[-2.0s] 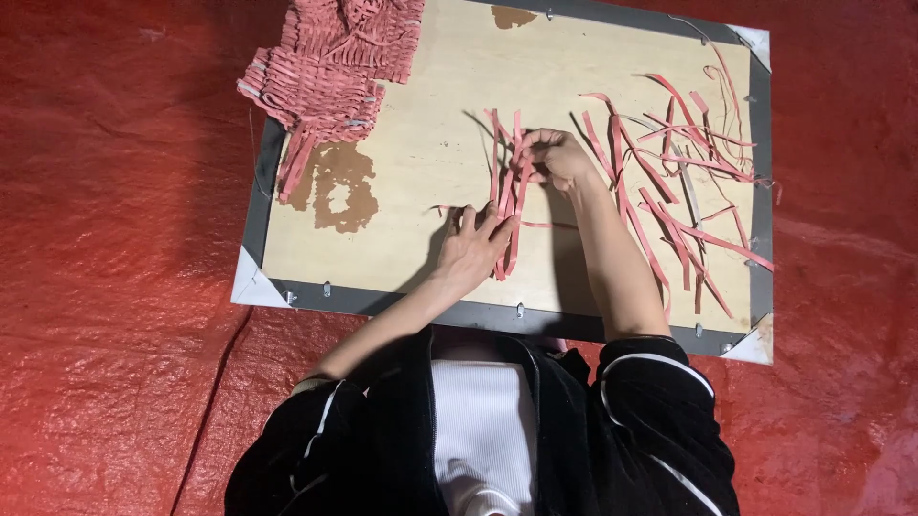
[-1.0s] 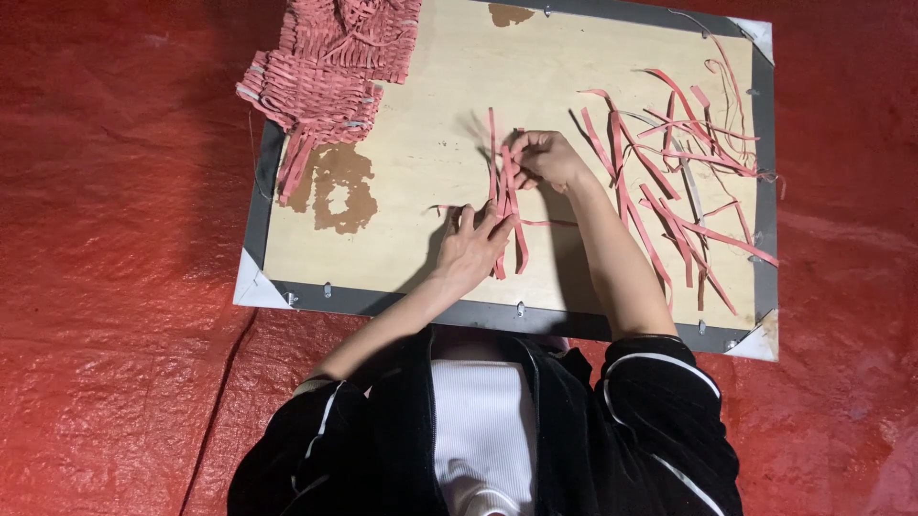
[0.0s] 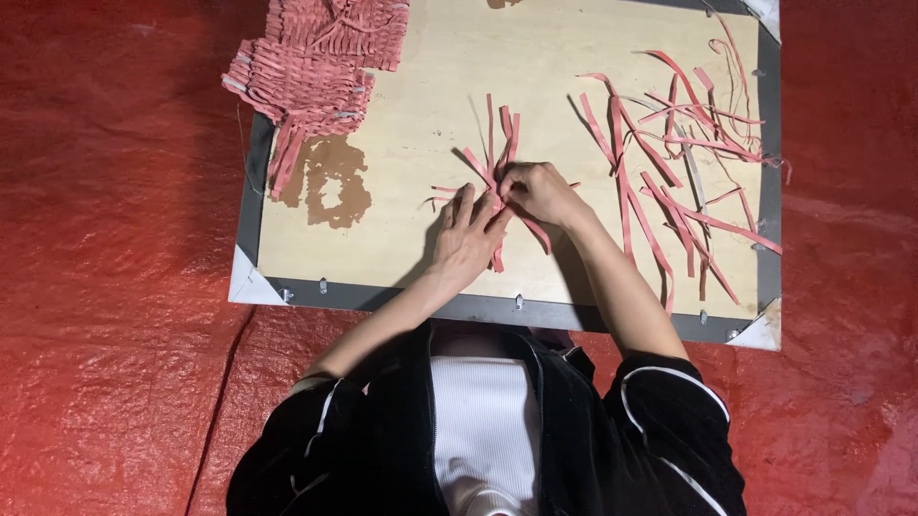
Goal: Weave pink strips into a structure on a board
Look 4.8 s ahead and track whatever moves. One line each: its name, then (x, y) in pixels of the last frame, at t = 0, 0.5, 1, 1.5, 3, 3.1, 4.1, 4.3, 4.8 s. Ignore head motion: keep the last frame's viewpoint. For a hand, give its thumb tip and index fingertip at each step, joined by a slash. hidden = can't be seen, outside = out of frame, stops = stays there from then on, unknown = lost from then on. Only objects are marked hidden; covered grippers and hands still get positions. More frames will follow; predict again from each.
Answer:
narrow pink strip: (506, 188) (499, 198) (496, 200) (497, 201) (504, 206) stops
left hand: (503, 233)/(510, 212) (503, 234)/(512, 211) (504, 235)/(511, 211) (506, 236)/(515, 211) (508, 239)/(495, 200) (509, 240)/(496, 200) (492, 239)/(512, 212) (491, 239)/(510, 217) (499, 244)/(512, 222)
right hand: (507, 196)/(501, 194) (525, 195)/(516, 193) (535, 218)/(525, 203) (536, 236)/(526, 217) (509, 244)/(517, 219) (510, 243)/(515, 218) (502, 248)/(510, 228) (501, 251)/(511, 226) (503, 254)/(514, 209)

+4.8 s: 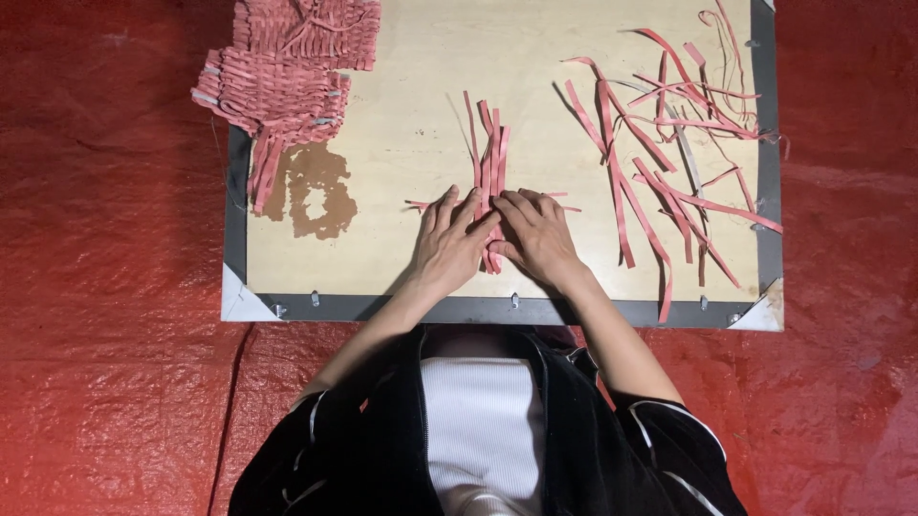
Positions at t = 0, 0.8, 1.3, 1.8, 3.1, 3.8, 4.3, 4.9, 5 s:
pink strip with frayed tail: hidden hidden hidden (717, 125) (719, 100) (778, 90) (746, 119) (728, 107) (728, 107)
slim pink strip: hidden hidden hidden hidden hidden hidden (701, 165) (708, 202) (709, 203)
right hand: (491, 249)/(499, 201) (492, 251)/(489, 192) (489, 252)/(493, 204) (714, 171)/(709, 169) (713, 114)/(714, 107) (777, 87)/(787, 79) (761, 163)/(759, 151) (694, 228)/(699, 221) (698, 225)/(699, 218)

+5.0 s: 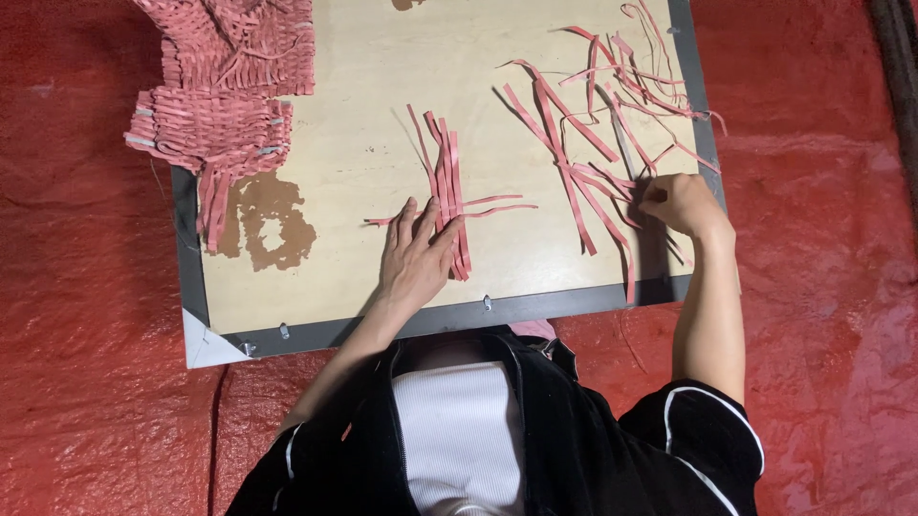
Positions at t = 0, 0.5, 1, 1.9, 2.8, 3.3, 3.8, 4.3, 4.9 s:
slim pink strip: (651, 188) (647, 167) (617, 151) (452, 145) (446, 141) (448, 140) (442, 157) (446, 177) (448, 195)
right hand: (644, 210)/(644, 203) (641, 195)/(641, 188) (613, 139)/(612, 121) (454, 143)/(446, 135) (438, 140)/(431, 129) (446, 132)/(442, 121) (443, 158)/(436, 161) (456, 171)/(447, 152) (468, 204)/(465, 194)

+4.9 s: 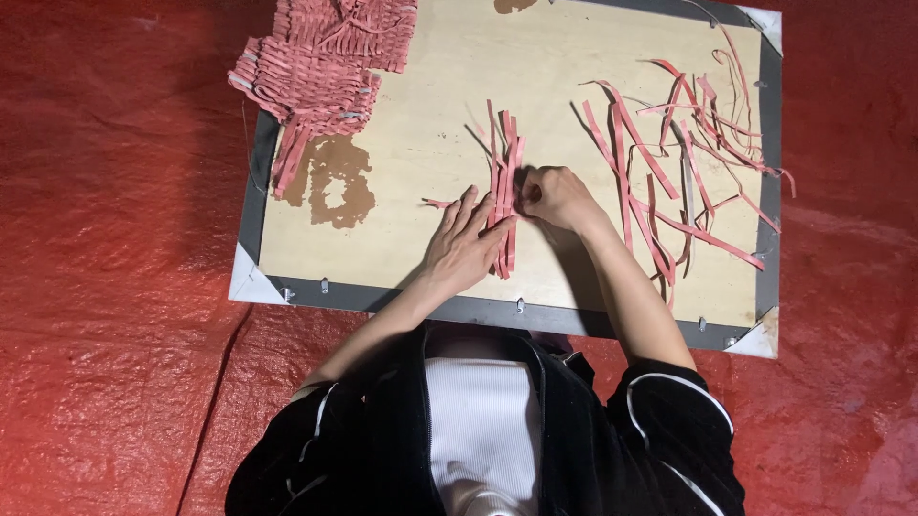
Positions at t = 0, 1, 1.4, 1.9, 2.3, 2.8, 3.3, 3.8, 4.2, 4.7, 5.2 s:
left hand: (498, 241)/(515, 220) (501, 242)/(516, 220) (501, 241)/(514, 220) (503, 243)/(516, 221) (501, 244)/(516, 222) (502, 246)/(492, 214) (501, 247)/(493, 220) (502, 246)/(493, 219) (502, 246)/(493, 219) (487, 219)/(492, 217) (491, 214)/(500, 209)
right hand: (528, 209)/(527, 199) (521, 190)/(511, 189) (521, 198)/(508, 194) (522, 205)/(512, 200) (515, 221)/(515, 207) (517, 221)/(523, 213) (525, 219)/(523, 214) (536, 207)/(532, 206) (526, 215)/(523, 206) (520, 222)/(523, 217) (522, 218)/(522, 206)

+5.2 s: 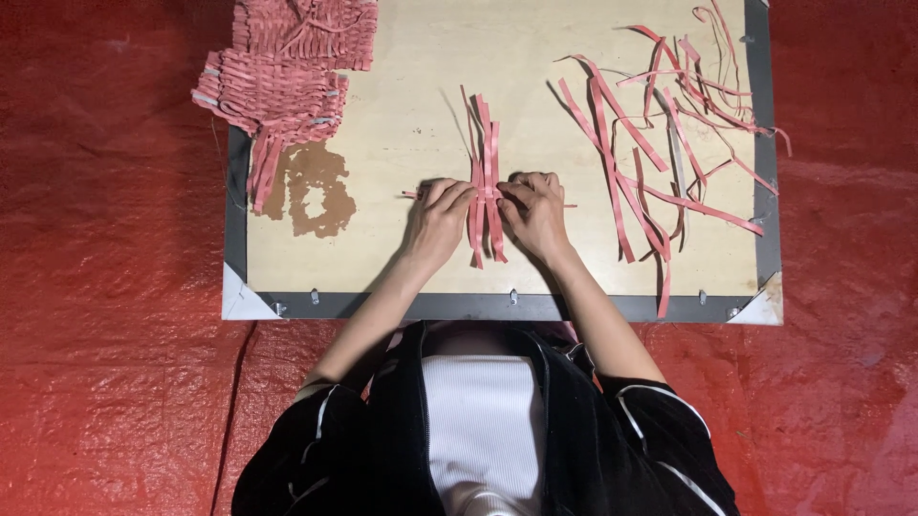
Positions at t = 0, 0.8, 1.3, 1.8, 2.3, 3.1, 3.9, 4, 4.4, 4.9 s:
short pink strip: hidden hidden hidden hidden hidden (708, 97) (728, 110) (733, 110) (748, 127) (692, 146)
left hand: (467, 202)/(475, 195) (488, 212)/(487, 190) (468, 201)/(480, 182) (468, 212)/(488, 198) (482, 218)/(491, 203) (479, 218)/(493, 203) stops
right hand: (502, 202)/(500, 190) (498, 204)/(498, 189) (492, 224)/(496, 188) (488, 222)/(496, 186) (489, 221)/(494, 184) (626, 148)/(630, 141) (746, 164)/(736, 160) (747, 160)/(743, 156) (759, 173)/(761, 167) (696, 195)/(699, 192)

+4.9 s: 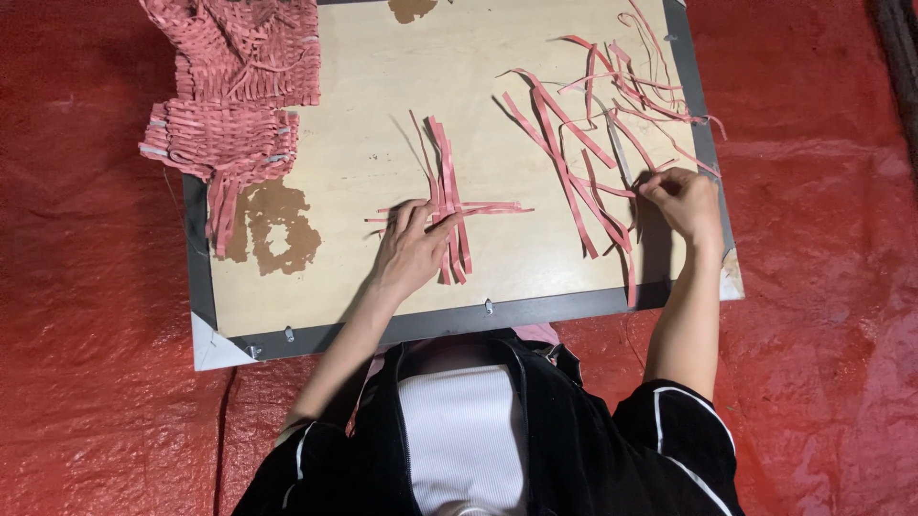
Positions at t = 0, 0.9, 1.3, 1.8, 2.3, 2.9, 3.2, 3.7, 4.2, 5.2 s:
thin curled pink strip: (678, 119) (674, 105) (665, 111) (681, 140) hidden hidden hidden hidden hidden hidden
long bright pink strip: (631, 86) (631, 86) (631, 86) (631, 86) (644, 97) (664, 82) (682, 95) (691, 95) (625, 92) (440, 125)
right hand: (645, 189)/(647, 185) (666, 103)/(662, 98) (672, 114)/(666, 111) (688, 137)/(679, 133) (656, 113)/(656, 110) (686, 107)/(677, 101) (688, 114)/(691, 87) (675, 117)/(674, 102) (623, 105)/(620, 87) (450, 137)/(442, 136)

